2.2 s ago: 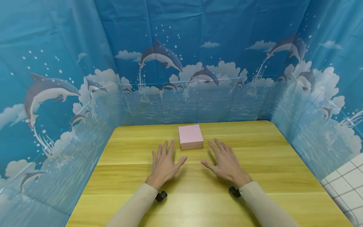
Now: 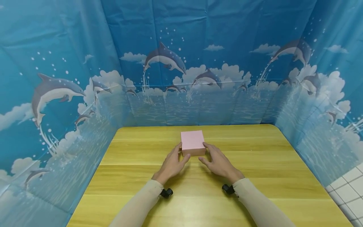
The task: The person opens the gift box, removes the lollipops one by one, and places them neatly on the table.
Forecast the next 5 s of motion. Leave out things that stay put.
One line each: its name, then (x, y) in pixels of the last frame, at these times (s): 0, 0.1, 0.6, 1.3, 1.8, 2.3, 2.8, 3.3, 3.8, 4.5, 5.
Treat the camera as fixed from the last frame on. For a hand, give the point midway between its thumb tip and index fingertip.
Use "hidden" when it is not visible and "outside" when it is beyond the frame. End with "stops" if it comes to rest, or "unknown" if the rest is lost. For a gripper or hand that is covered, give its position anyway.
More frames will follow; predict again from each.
pink gift box lid: (193, 140) (193, 141) (193, 144) (193, 147) (192, 151) (192, 156) (194, 162) (195, 167) stops
pink gift box base: (193, 148) (194, 149) (193, 152) (193, 156) (193, 160) (193, 165) (195, 170) (196, 176) stops
left hand: (191, 148) (191, 148) (190, 151) (190, 154) (189, 157) (188, 161) (189, 166) (191, 170) stops
right hand: (207, 150) (207, 151) (208, 153) (208, 156) (208, 159) (209, 163) (211, 164) (211, 169) stops

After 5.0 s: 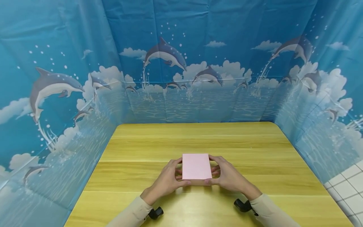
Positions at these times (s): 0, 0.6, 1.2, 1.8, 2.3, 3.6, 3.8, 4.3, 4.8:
pink gift box lid: (196, 166) (197, 166) (197, 166) (197, 163) (196, 159) (176, 145) (173, 144) (165, 140) (160, 144)
left hand: (193, 169) (193, 169) (193, 168) (193, 165) (191, 162) (173, 144) (170, 142) (162, 140) (154, 146)
right hand: (212, 168) (212, 167) (212, 167) (212, 163) (212, 160) (194, 143) (191, 142) (182, 143) (175, 151)

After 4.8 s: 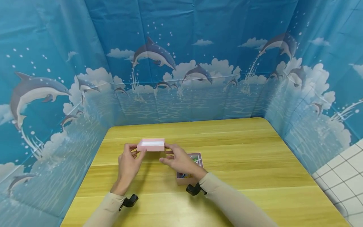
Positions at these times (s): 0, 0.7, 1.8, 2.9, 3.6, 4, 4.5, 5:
pink gift box lid: (152, 145) (151, 153) stops
left hand: (147, 147) (146, 158) (156, 156) (184, 163) stops
right hand: (167, 151) (165, 160) (167, 157) (183, 159) (186, 171) (186, 175) stops

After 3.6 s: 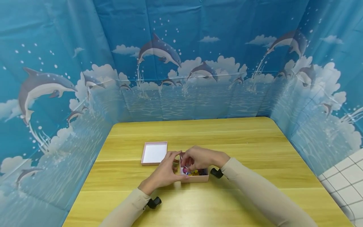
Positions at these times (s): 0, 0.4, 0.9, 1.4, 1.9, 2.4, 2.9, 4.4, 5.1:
blue and pink wrapped lollipop: hidden hidden hidden hidden (184, 170) (185, 162) (187, 157) (206, 145) (212, 145)
right hand: (190, 170) (190, 174) (190, 176) (190, 176) (190, 170) (192, 161) (192, 157) (210, 145) (215, 145)

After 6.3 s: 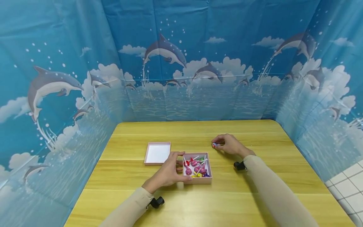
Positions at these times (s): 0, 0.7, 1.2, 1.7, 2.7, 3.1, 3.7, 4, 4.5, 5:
right hand: (219, 145) (219, 145) (218, 145) (215, 145) (201, 156) (199, 160) (199, 171) (200, 176) (201, 173) (200, 168)

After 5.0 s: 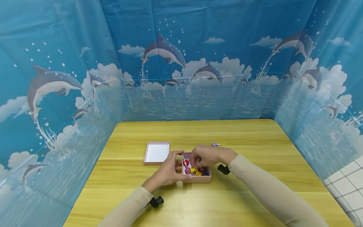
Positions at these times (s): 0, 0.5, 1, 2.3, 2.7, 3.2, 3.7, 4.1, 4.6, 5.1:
yellow wrapped lollipop: (193, 170) (193, 167) (194, 164) (206, 149) (211, 146) (214, 149) stops
right hand: (199, 168) (199, 164) (202, 162) (215, 149) (219, 146) (223, 148) stops

